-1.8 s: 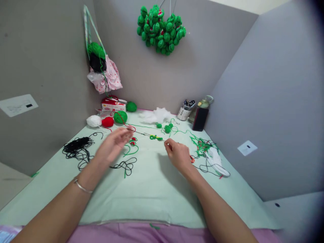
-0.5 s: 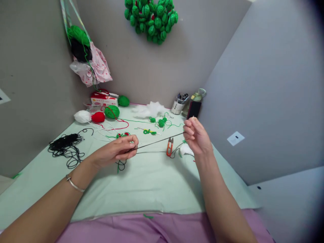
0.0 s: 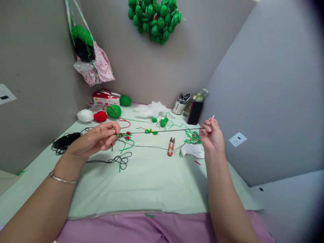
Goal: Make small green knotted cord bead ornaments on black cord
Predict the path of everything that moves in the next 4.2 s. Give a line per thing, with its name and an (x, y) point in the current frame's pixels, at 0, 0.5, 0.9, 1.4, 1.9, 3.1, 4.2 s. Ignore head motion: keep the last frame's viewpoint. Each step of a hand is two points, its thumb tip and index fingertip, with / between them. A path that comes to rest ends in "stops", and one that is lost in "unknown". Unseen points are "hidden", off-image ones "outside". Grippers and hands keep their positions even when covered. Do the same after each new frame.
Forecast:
orange thread snips: (171, 146) (171, 146) (171, 146) (191, 141) stops
length of black cord: (159, 131) (141, 130) (129, 142) (136, 137) (141, 143) (161, 142) (146, 169)
metal yarn needle: (213, 117) hidden hidden hidden hidden hidden (147, 146)
left hand: (116, 132)/(117, 134) (57, 118)/(58, 117) (53, 104)/(54, 107) (73, 112)/(75, 113) (92, 116)/(95, 116) (120, 144)/(124, 150) (147, 147)/(146, 150)
right hand: (209, 116)/(212, 122) (211, 119)/(213, 126) (181, 130)/(183, 132) (190, 139)/(191, 142) (198, 129)/(195, 126) (205, 129)/(204, 131) (152, 145)/(150, 147)

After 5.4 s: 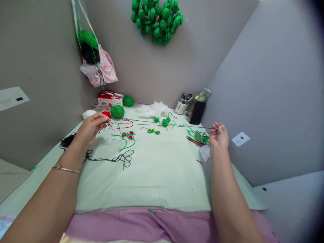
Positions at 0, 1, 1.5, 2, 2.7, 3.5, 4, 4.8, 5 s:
length of black cord: (159, 125) (162, 136) (160, 131) (162, 136) (159, 144) (146, 148) (157, 141) (147, 149) (146, 148)
metal yarn needle: hidden hidden hidden hidden hidden (143, 135) (138, 142) (144, 140) (142, 138)
left hand: (109, 119)/(108, 120) (102, 134)/(100, 137) (97, 126)/(95, 130) unknown
right hand: (219, 125)/(220, 125) (227, 132)/(231, 128) (231, 133)/(233, 128) (228, 130)/(230, 127) (162, 124)/(162, 124) (150, 138)/(152, 142) (138, 151)/(136, 156) (150, 139)/(150, 144) (149, 140)/(150, 145)

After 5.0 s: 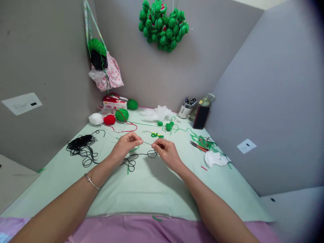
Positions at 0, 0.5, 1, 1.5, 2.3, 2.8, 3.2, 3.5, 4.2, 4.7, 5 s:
small green crocheted ball: (168, 127) (168, 127) (168, 127) (168, 127) (168, 127) (168, 126) (174, 133) (155, 141) (149, 138) (151, 141) (152, 143)
length of black cord: (151, 154) (156, 149) (164, 146) (154, 152) (153, 153) (164, 148) (156, 153) (151, 160) stops
metal yarn needle: (147, 143) (153, 142) (144, 147) (151, 146) (146, 141) (153, 146) (158, 150) (156, 150) (152, 150) (153, 147) (155, 147)
left hand: (143, 141)/(138, 141) (146, 145)/(144, 146) (146, 141)/(147, 142) (150, 149)/(145, 151) (140, 136)/(135, 135) (156, 161)/(155, 162) (155, 152)/(154, 155) (156, 141)/(156, 141) (147, 135)/(147, 138) (151, 139)/(149, 142) (152, 141)/(151, 140)
right hand: (154, 145)/(155, 150) (160, 138)/(162, 144) (146, 154)/(145, 160) (156, 144)/(156, 149) (157, 145)/(158, 151) (168, 130)/(167, 129) (174, 128)/(172, 138) (157, 143)/(154, 143) (157, 148)/(155, 149) stops

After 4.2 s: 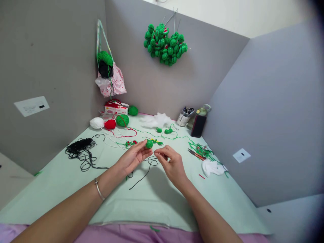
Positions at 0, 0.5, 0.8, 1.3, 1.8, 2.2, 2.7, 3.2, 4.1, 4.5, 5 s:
small green crocheted ball: (149, 144) (151, 147) (153, 148) (154, 149) (154, 149) (153, 150) (154, 152) (155, 153) (156, 154) (155, 153) (154, 151)
left hand: (148, 141)/(148, 143) (151, 144)/(149, 147) (153, 147)/(152, 146) (152, 148)/(154, 146) (142, 137)/(144, 137) (153, 149)/(156, 145) (155, 154)/(156, 150) (155, 155)/(157, 150) (155, 154)/(157, 150) (154, 152)/(156, 149) (152, 150)/(154, 147)

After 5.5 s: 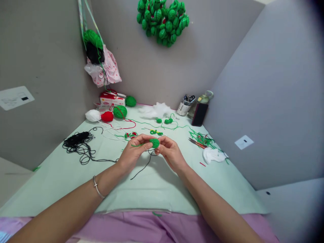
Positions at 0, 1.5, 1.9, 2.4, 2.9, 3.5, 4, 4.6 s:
small green crocheted ball: (154, 143) (152, 157) (153, 156) (155, 149) (147, 146) (149, 147) (149, 143) (153, 150)
length of black cord: (151, 155) (166, 143) (167, 143) (163, 144) (173, 137) (170, 134) (172, 142) (166, 159)
left hand: (153, 143)/(154, 140) (152, 162)/(153, 158) (153, 159)/(154, 159) (157, 155)/(158, 147) (148, 144)/(151, 144) (150, 143)/(153, 145) (148, 140)/(154, 140) (153, 153)/(155, 147)
right hand: (157, 145)/(158, 144) (155, 156)/(153, 157) (155, 153)/(153, 155) (177, 127)/(177, 130) (213, 110)/(215, 117) (187, 125)/(188, 129) (191, 126)/(189, 127) (163, 146)/(162, 156)

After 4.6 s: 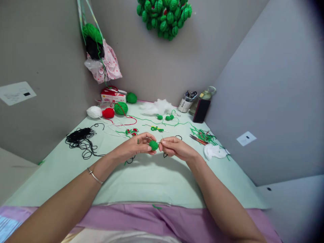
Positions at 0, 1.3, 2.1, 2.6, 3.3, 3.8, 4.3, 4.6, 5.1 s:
small green crocheted ball: (153, 145) (148, 132) (150, 133) (151, 135) (152, 138) (152, 141) (149, 140) (152, 141) (152, 145)
length of black cord: (167, 155) (159, 152) (157, 152) (157, 152) (157, 153) (159, 153) (206, 123) (163, 146) (172, 136)
metal yarn needle: (159, 142) hidden (154, 139) (154, 140) (155, 140) (157, 139) hidden hidden hidden
left hand: (153, 148)/(156, 142) (149, 137)/(146, 130) (151, 137)/(150, 130) (152, 138)/(150, 132) (154, 140)/(152, 135) (152, 146)/(156, 141) (149, 145)/(153, 139) (152, 144)/(155, 140) (153, 148)/(156, 144)
right hand: (163, 142)/(162, 151) (169, 132)/(161, 134) (158, 142)/(155, 141) (157, 143)/(155, 144) (155, 143)/(156, 144) (160, 138)/(160, 141) (183, 123)/(181, 123) (167, 133)/(163, 132) (187, 124)/(187, 126)

